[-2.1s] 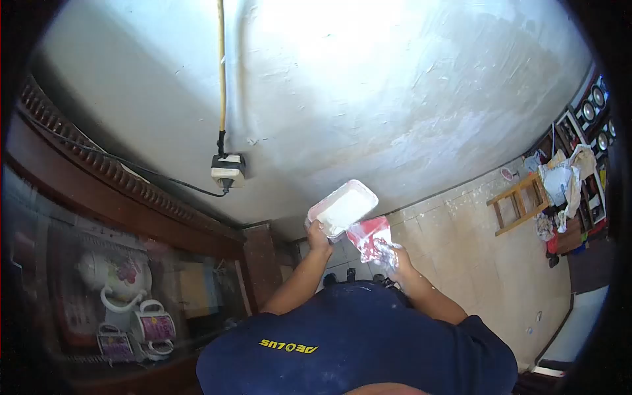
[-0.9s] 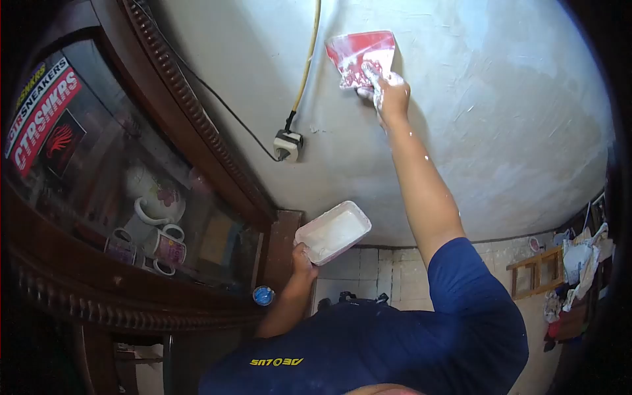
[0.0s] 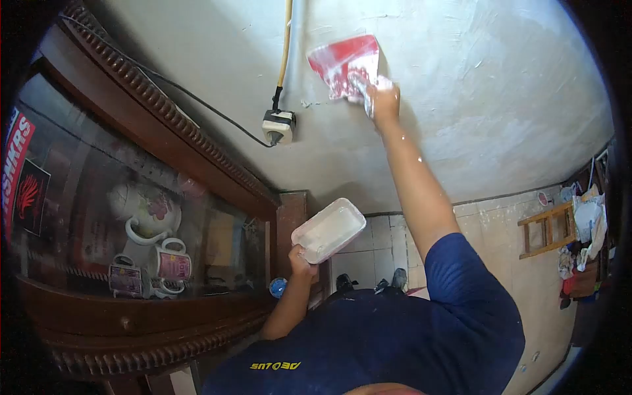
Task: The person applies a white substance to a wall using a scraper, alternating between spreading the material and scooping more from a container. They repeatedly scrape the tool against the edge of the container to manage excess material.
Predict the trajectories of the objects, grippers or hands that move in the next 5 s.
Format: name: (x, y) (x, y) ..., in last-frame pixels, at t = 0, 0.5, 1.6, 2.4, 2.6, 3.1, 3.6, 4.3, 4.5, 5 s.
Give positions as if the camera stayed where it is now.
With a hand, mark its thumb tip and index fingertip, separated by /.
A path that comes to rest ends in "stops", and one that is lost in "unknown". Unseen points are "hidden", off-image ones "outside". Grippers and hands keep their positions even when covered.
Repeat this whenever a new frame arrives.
red plastic scraper: (347, 67) (364, 201) (383, 145) (384, 169) (362, 3) (375, 167) (415, 33) (377, 216) (400, 228) (398, 208)
pink rectangular tub of white putty: (329, 230) (330, 221) (329, 226) (321, 201) (321, 213) (320, 230) (324, 221) (357, 204) (362, 200) (370, 195)
left hand: (303, 246)/(310, 229) (311, 236)/(314, 217) (307, 241)/(310, 226) (303, 219)/(304, 203) (304, 228)/(306, 211) (302, 243)/(302, 227) (301, 238)/(307, 221) (337, 215)/(337, 202) (342, 210)/(343, 196) (347, 206)/(353, 190)
right hand: (366, 90)/(371, 86) (375, 205)/(372, 203) (391, 154)/(391, 151) (394, 177)/(394, 171) (388, 25)/(381, 18) (389, 173)/(388, 169) (434, 60)/(429, 52) (390, 221)/(386, 219) (412, 231)/(412, 225) (414, 225)/(411, 208)

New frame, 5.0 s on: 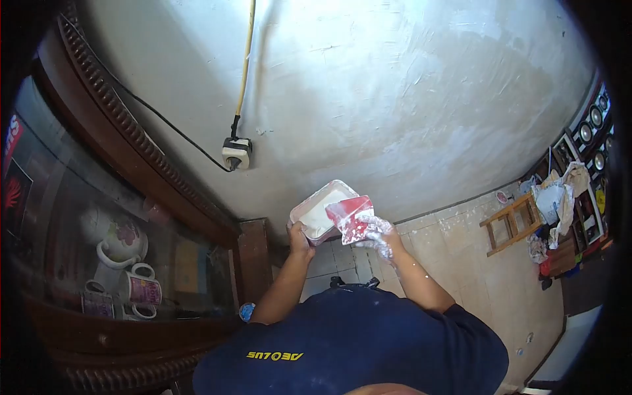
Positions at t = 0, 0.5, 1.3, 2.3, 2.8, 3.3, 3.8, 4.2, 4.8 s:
red plastic scraper: (352, 218) (361, 203) (348, 142) (358, 188) (348, 29) (359, 176) (350, 52) (369, 202) (434, 92)
pink rectangular tub of white putty: (325, 211) (324, 210) (301, 228) (305, 237) (309, 230) (304, 240) (311, 220) (315, 229) (381, 190)
left hand: (304, 223)/(308, 208) (305, 221)/(309, 206) (282, 242)/(283, 226) (282, 248)/(288, 233) (288, 245)/(293, 228) (282, 252)/(288, 238) (288, 238)/(293, 221) (295, 241)/(300, 225) (356, 201)/(363, 185)
right hand: (368, 231)/(364, 217) (379, 214)/(378, 209) (360, 154)/(357, 150) (370, 195)/(367, 192) (379, 47)/(372, 42) (372, 185)/(369, 180) (370, 75)/(365, 70) (385, 210)/(380, 208) (454, 108)/(451, 100)

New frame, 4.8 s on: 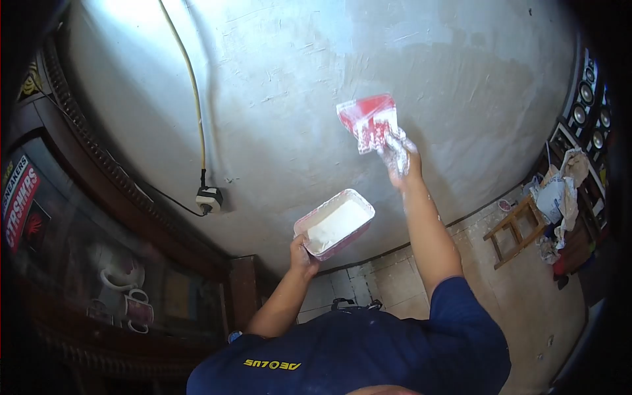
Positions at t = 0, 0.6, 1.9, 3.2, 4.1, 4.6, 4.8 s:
red plastic scraper: (369, 121) (349, 195) (342, 64) (347, 218) (329, 170) (346, 203) (346, 96)
pink rectangular tub of white putty: (334, 224) (311, 249) (303, 257) (303, 268) (292, 271) (303, 258) (308, 252)
left hand: (308, 237)/(319, 221) (289, 264)/(297, 249) (280, 270)/(288, 256) (280, 279)/(289, 267) (270, 286)/(278, 270) unknown
right hand: (392, 133)/(390, 125) (361, 203)/(361, 197) (369, 68)/(363, 62) (357, 223)/(358, 219) (340, 180)/(339, 173) (365, 211)/(362, 205) (366, 115)/(364, 106)

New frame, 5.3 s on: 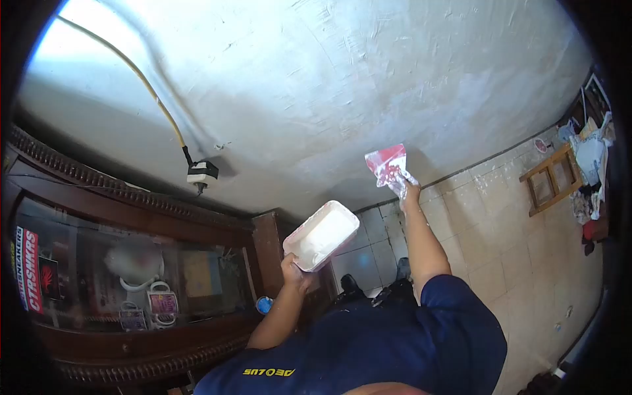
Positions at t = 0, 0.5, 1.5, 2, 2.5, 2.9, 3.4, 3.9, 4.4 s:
red plastic scraper: (387, 165) (320, 43) (371, 181) (336, 213) (351, 203) (328, 204) (322, 129) (271, 95) (161, 49)
pink rectangular tub of white putty: (321, 236) (319, 227) (317, 223) (344, 201) (359, 200) (332, 192) (294, 180) (280, 160) (210, 125)
left hand: (297, 254)/(305, 235) (296, 249)/(303, 229) (295, 240)/(302, 223) (316, 217)/(325, 197) (321, 214)/(339, 191) (303, 208)/(322, 185) (259, 198)/(274, 163) (243, 182)/(259, 148) (183, 156)/(197, 114)
right hand: (398, 171)/(399, 166) (346, 59)/(345, 52) (381, 186)/(382, 181) (364, 213)/(360, 203) (381, 203)/(376, 193) (355, 186)/(356, 177) (377, 119)/(347, 100) (331, 66)/(318, 43) (196, 18)/(186, 5)

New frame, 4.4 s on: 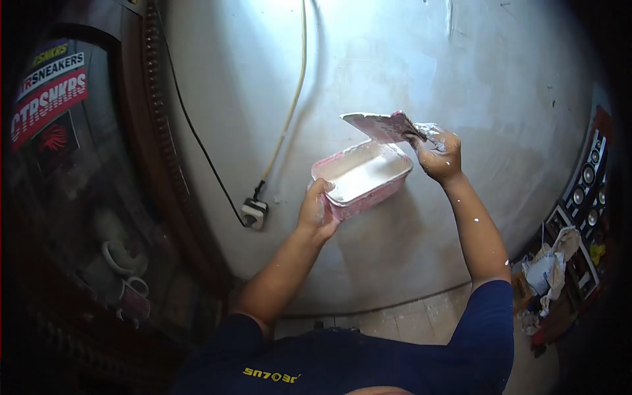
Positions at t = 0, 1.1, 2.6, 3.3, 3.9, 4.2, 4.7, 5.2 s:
red plastic scraper: (381, 126) (362, 53) (466, 86) (421, 84) (436, 83) (443, 88) (389, 146) (364, 190)
pink rectangular tub of white putty: (361, 179) (319, 219) (356, 242) (375, 239) (347, 245) (341, 238) (344, 232) (336, 235)
left hand: (332, 184)/(346, 167) (287, 229)/(304, 215) (332, 253)/(340, 239) (352, 249)/(359, 237) (324, 256)/(329, 242) (316, 246)/(326, 234) (315, 240)/(329, 228) (307, 240)/(321, 230)
right hand: (413, 135)/(415, 127) (380, 69)/(383, 58) (473, 100)/(469, 94) (437, 103)/(434, 96) (436, 99)/(439, 97) (449, 114)/(448, 106) (418, 169)/(399, 152) (384, 184)/(393, 161)

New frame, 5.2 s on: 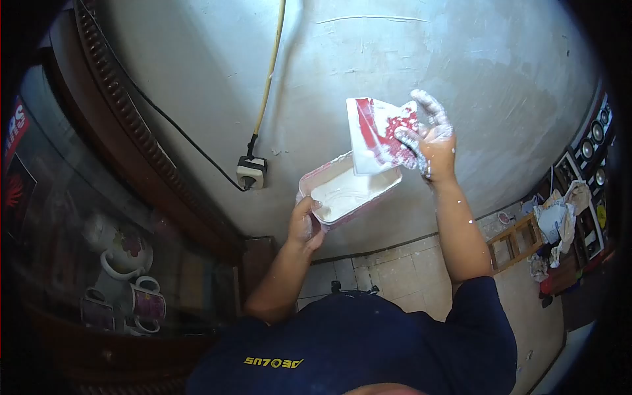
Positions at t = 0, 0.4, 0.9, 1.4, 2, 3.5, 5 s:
red plastic scraper: (380, 135) outside outside (386, 20) outside outside outside
pink rectangular tub of white putty: (350, 189) (350, 174) (334, 175) (345, 172) (358, 173) (337, 195) (371, 194)
left hand: (316, 199)/(331, 183) (316, 192)/(330, 172) (302, 197)/(313, 176) (314, 192)/(326, 173) (323, 194)/(337, 174) (309, 219)/(319, 197) (342, 215)/(352, 196)
right hand: (406, 127)/(414, 97) outside outside (449, 34)/(430, 25) outside outside outside

